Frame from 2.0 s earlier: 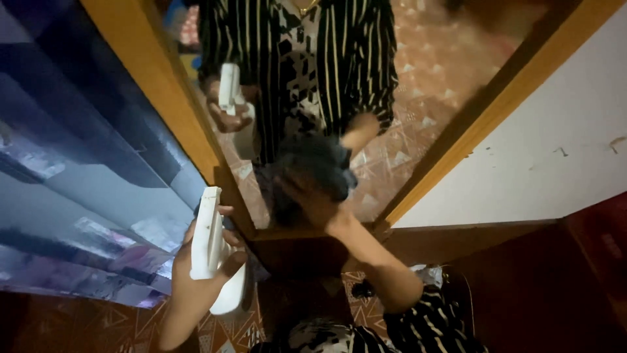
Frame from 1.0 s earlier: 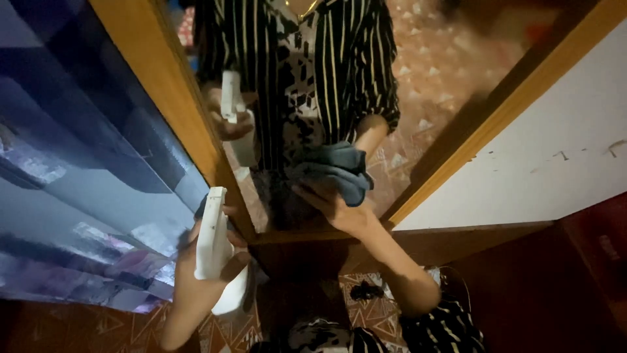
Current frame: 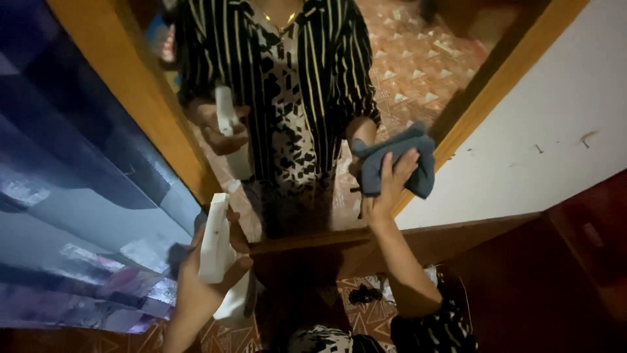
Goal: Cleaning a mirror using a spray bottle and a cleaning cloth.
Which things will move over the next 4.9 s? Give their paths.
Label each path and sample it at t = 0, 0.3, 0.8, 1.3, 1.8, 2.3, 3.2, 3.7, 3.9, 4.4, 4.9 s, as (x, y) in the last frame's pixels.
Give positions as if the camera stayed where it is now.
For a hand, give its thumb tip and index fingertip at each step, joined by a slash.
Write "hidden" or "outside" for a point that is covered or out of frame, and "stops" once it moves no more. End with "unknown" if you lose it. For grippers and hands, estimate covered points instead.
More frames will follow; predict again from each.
white spray bottle: (221, 257) (221, 259) (220, 256) (217, 259) (211, 263) (213, 265) (220, 265) stops
blue-gray cleaning cloth: (397, 165) (452, 74) (354, 183) (358, 135) (338, 202) (393, 143) (369, 163) (370, 173) (358, 153) (332, 200) (311, 167)
left hand: (250, 261)/(220, 219) (251, 262)/(228, 218) (250, 258)/(233, 222) (251, 260)/(229, 218) (246, 264)/(225, 225) (247, 267)/(225, 224) (248, 270)/(226, 242) (248, 268)/(223, 232) (244, 271)/(223, 239) (246, 273)/(221, 229) (245, 273)/(223, 231)
right hand: (375, 172)/(394, 149) (409, 102)/(444, 55) (343, 208)/(326, 185) (328, 162)/(321, 134) (325, 219)/(318, 208) (364, 163)/(377, 132) (347, 190)/(352, 159) (344, 199)/(350, 169) (339, 187)/(337, 149) (328, 219)/(310, 205) (293, 193)/(272, 174)

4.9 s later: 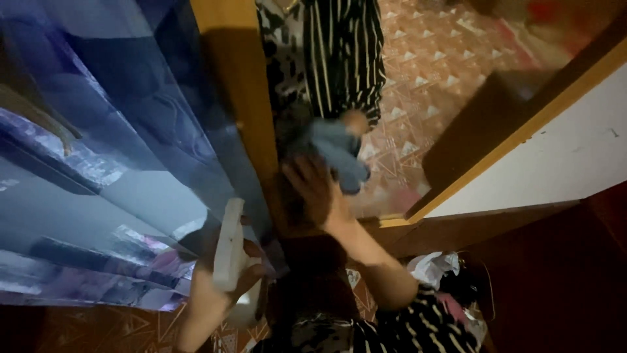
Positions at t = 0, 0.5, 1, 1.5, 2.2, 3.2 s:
white spray bottle: (235, 263) (240, 264) (246, 263) (252, 265) (252, 264) (244, 269)
blue-gray cleaning cloth: (328, 157) (409, 153) (350, 197) (437, 91) outside hidden
left hand: (263, 267)/(239, 224) (268, 268)/(248, 232) (278, 266)/(258, 221) (284, 268)/(263, 221) (285, 267)/(266, 222) (276, 268)/(258, 222)
right hand: (309, 184)/(288, 165) (377, 176)/(394, 148) (342, 216)/(330, 203) (393, 132)/(402, 86) outside unknown

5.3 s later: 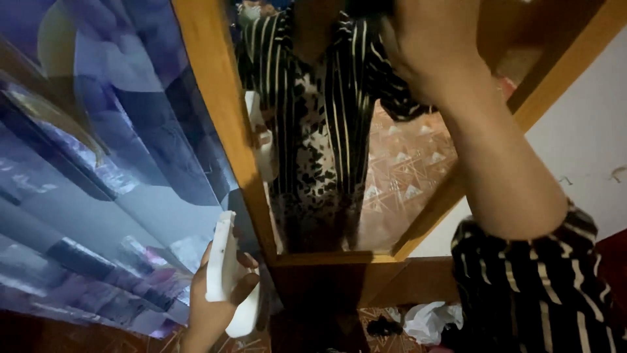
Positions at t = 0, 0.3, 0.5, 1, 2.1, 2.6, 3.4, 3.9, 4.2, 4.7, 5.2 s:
white spray bottle: (228, 275) (226, 273) (224, 272) (249, 270) (292, 261) (293, 261) (282, 258) (277, 256) stops
blue-gray cleaning cloth: hidden (251, 27) (292, 59) (473, 35) (430, 133) (505, 61) (453, 121) (412, 188) (431, 153) (424, 173) (387, 208)
left hand: (259, 276)/(234, 233) (254, 275)/(230, 239) (254, 275)/(230, 235) (278, 275)/(257, 225) (320, 267)/(303, 219) (319, 269)/(304, 220) (312, 261)/(293, 213) (302, 263)/(291, 242) (303, 265)/(296, 252) stops

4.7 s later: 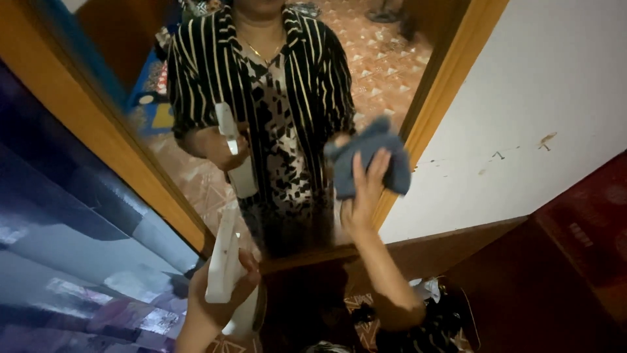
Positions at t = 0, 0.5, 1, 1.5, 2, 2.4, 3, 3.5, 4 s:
white spray bottle: (229, 275) (225, 275) (224, 278) (223, 278) (212, 283) (200, 287) (188, 294) (168, 299) (167, 295)
blue-gray cleaning cloth: (370, 164) (346, 201) (349, 168) (369, 141) (333, 186) (314, 148) (273, 118) (283, 147) (265, 201)
left hand: (255, 274)/(248, 264) (254, 274)/(247, 263) (249, 278)/(242, 266) (252, 279)/(242, 265) (240, 284)/(231, 267) (230, 287)/(209, 253) (217, 295)/(209, 282) (196, 300)/(189, 290) (193, 300)/(186, 286)
right hand: (355, 188)/(355, 155) (338, 224)/(325, 200) (336, 198)/(331, 175) (350, 175)/(343, 139) (329, 213)/(307, 193) (296, 181)/(297, 145) (267, 162)/(228, 131) (266, 184)/(248, 151) (257, 230)/(234, 211)

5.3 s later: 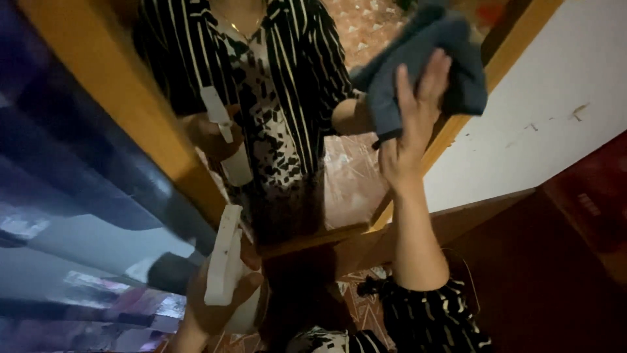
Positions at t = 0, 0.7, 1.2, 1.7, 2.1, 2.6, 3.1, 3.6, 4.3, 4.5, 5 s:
white spray bottle: (230, 273) (254, 278) (248, 283) (232, 289) (222, 293) (207, 301) (204, 307) (198, 313) (197, 306) (202, 300) (207, 300)
blue-gray cleaning cloth: (426, 74) (400, 128) (350, 197) (314, 174) (336, 169) (289, 203) (274, 122) (266, 181) (255, 179) (272, 214) (273, 157)
left hand: (260, 273)/(250, 259) (283, 278)/(273, 264) (280, 281)/(268, 266) (265, 283)/(252, 271) (251, 291)/(240, 277) (237, 301)/(225, 289) (237, 304)/(217, 285) (234, 306)/(213, 287) (230, 301)/(212, 283) (235, 297)/(208, 268) (239, 298)/(213, 275)
right hand: (389, 115)/(397, 70) (367, 152)/(388, 118) (339, 199)/(336, 171) (304, 204)/(282, 192) (326, 189)/(303, 180) (287, 227)/(266, 214) (273, 167)/(234, 146) (254, 214)/(240, 190) (249, 216)/(223, 194) (267, 251)/(254, 229) (271, 193)/(237, 176)

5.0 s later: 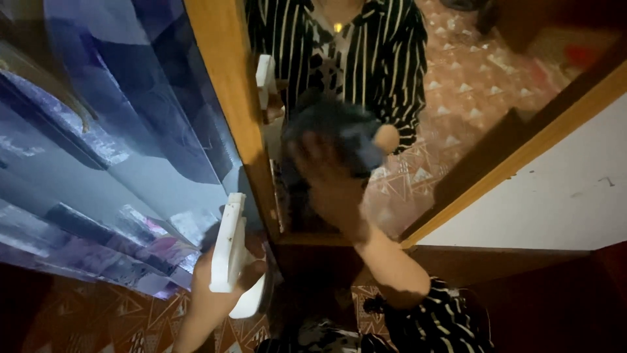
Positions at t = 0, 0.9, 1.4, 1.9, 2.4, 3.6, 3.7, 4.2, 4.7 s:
white spray bottle: (235, 258) (256, 250) (267, 249) (276, 250) (284, 250) (276, 247) (277, 247) (273, 244) (265, 245)
blue-gray cleaning cloth: (331, 140) (396, 162) (436, 163) (407, 202) (412, 193) (488, 144) (519, 112) (417, 174) (438, 103)
left hand: (264, 265)/(245, 237) (282, 260)/(264, 216) (293, 258)/(284, 232) (302, 260)/(295, 242) (309, 258)/(303, 243) (300, 256)/(295, 237) (299, 256)/(295, 236) (297, 253)/(293, 236) (291, 255)/(284, 229)
right hand: (319, 175)/(293, 149) (372, 200)/(366, 163) (405, 185)/(408, 160) (390, 222)/(388, 197) (390, 213)/(400, 188) (455, 160)/(491, 127) (470, 135)/(515, 99) (400, 199)/(396, 168) (407, 150)/(404, 116)

